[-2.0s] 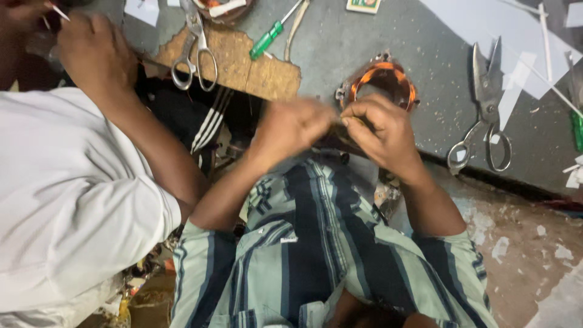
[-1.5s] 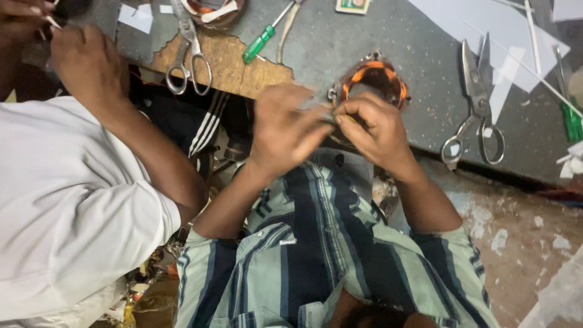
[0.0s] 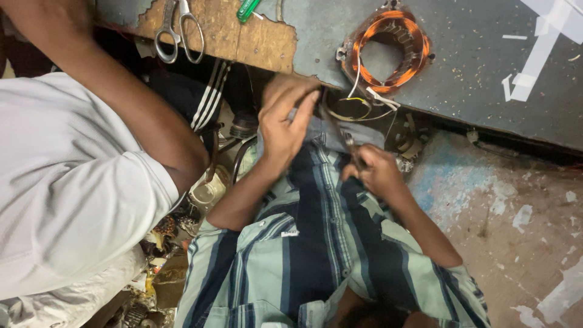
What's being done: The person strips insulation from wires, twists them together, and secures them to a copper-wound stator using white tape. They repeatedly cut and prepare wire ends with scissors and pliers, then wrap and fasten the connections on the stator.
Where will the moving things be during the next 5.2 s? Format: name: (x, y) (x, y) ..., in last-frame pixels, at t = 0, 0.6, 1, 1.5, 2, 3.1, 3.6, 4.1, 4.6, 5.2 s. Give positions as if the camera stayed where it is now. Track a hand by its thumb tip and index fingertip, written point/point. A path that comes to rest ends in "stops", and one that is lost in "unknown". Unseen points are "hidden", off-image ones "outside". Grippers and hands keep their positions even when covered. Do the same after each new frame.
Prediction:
large steel scissors: (344, 137) (519, 69) stops
left hand: (316, 96)/(311, 80) (338, 97)/(344, 94) (341, 110)/(339, 107) (316, 97)/(323, 99) (520, 194)/(536, 192) (482, 212)/(522, 216) (329, 110)/(328, 102) (389, 138)/(380, 131) (393, 148)/(397, 144) (379, 132)/(390, 124)
right hand: (341, 175)/(352, 163) (356, 127)/(367, 110) (357, 118)/(363, 113) (371, 139)/(382, 131) (516, 173)/(521, 171) (444, 204)/(449, 208) (497, 262)/(512, 260) (485, 217)/(471, 223) (383, 166)/(386, 163) (379, 176)/(382, 164)

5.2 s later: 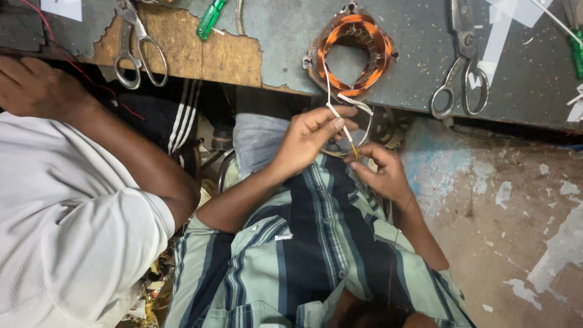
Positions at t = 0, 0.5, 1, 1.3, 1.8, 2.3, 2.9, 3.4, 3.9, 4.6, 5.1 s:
copper-wound stator with white leads: (351, 55) (351, 55) (351, 55) (351, 55) (351, 55) (348, 43) (340, 42) (340, 43) (343, 48) (338, 58) (345, 65)
left hand: (341, 124)/(353, 115) (323, 95)/(340, 82) (351, 115)/(356, 94) (343, 102)/(350, 90) (346, 113)/(353, 92) (338, 101)/(346, 78) (336, 98)/(339, 81) (342, 103)/(343, 85) (343, 103)/(342, 87) (328, 121)/(332, 108) (343, 102)/(343, 97)
right hand: (353, 166)/(354, 155) (370, 134)/(372, 127) (379, 118)/(379, 116) (378, 119)/(376, 120) (384, 100)/(386, 86) (383, 96)/(382, 86) (419, 172)/(404, 175) (398, 34)/(386, 38) (371, 85)/(362, 76) (356, 102)/(349, 86) (338, 128)/(342, 122)

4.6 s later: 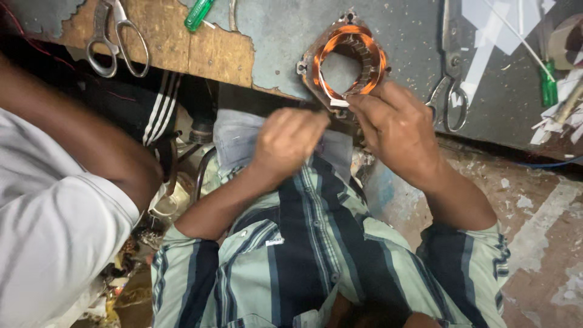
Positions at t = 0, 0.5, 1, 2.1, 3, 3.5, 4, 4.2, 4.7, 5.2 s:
copper-wound stator with white leads: (343, 64) (348, 72) (338, 77) (342, 75) (343, 74) (343, 74) (343, 74) (343, 74) (343, 74) (351, 77)
large steel scissors: (451, 67) (451, 67) (451, 67) (451, 67) (446, 74) (412, 135) (346, 153) (347, 150) (471, 88) (469, 90)
left hand: (324, 127)/(330, 115) (344, 110)/(344, 105) (330, 139)/(342, 128) (321, 141)/(335, 130) (324, 127)/(323, 116) (336, 124)/(343, 128) (336, 130)/(337, 122) (337, 134)/(338, 126) (338, 121)/(336, 103) (317, 44)/(315, 24)
right hand: (356, 111)/(352, 95) (334, 136)/(340, 131) (339, 150)/(342, 140) (357, 130)/(361, 121) (421, 122)/(426, 111) (390, 174)/(395, 164) (362, 202)/(360, 192) (358, 200)/(364, 194) (456, 133)/(479, 114) (331, 127)/(336, 94)

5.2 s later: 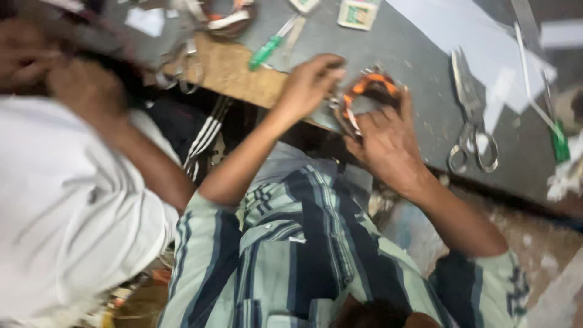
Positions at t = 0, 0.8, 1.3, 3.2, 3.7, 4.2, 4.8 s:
copper-wound stator with white leads: (369, 102) (353, 127) (351, 111) hidden hidden hidden hidden
left hand: (343, 73)/(342, 58) (320, 117)/(347, 86) (326, 149)/(328, 137) outside unknown
right hand: (348, 144)/(355, 115) (347, 171)/(355, 153) (346, 157)/(349, 141) (375, 115)/(380, 106) (369, 111)/(376, 101) (459, 74)/(466, 70) outside

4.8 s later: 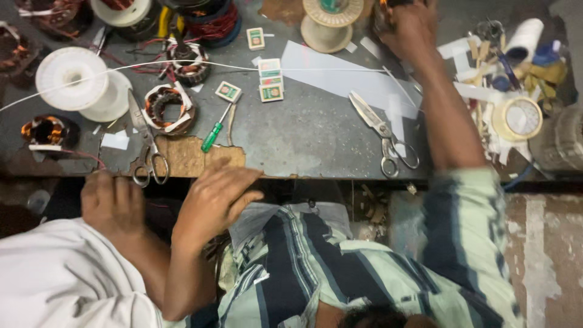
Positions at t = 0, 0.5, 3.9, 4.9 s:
round copper-wound stator: (395, 15) (300, 168) (274, 176) (301, 172)
left hand: (263, 197)/(258, 174) (260, 221)/(255, 211) (234, 218)/(228, 209) (264, 220)/(266, 217)
right hand: (391, 38)/(393, 26) (327, 171)/(314, 173) unknown

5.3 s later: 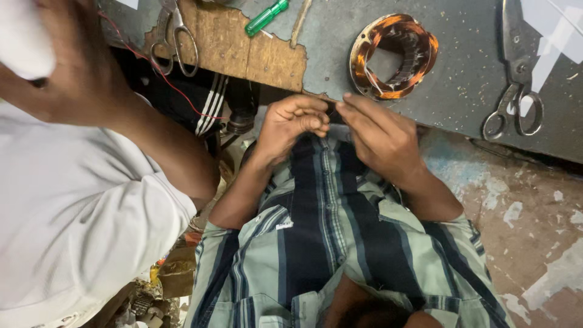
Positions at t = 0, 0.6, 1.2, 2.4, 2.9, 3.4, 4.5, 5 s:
left hand: (317, 119)/(322, 107) (339, 114)/(338, 107) (368, 124)/(370, 107) (281, 102)/(279, 94) (273, 113)/(272, 104) (265, 121)/(264, 112) outside unknown
right hand: (348, 122)/(346, 111) (324, 158)/(314, 147) (377, 112)/(388, 104) outside outside unknown

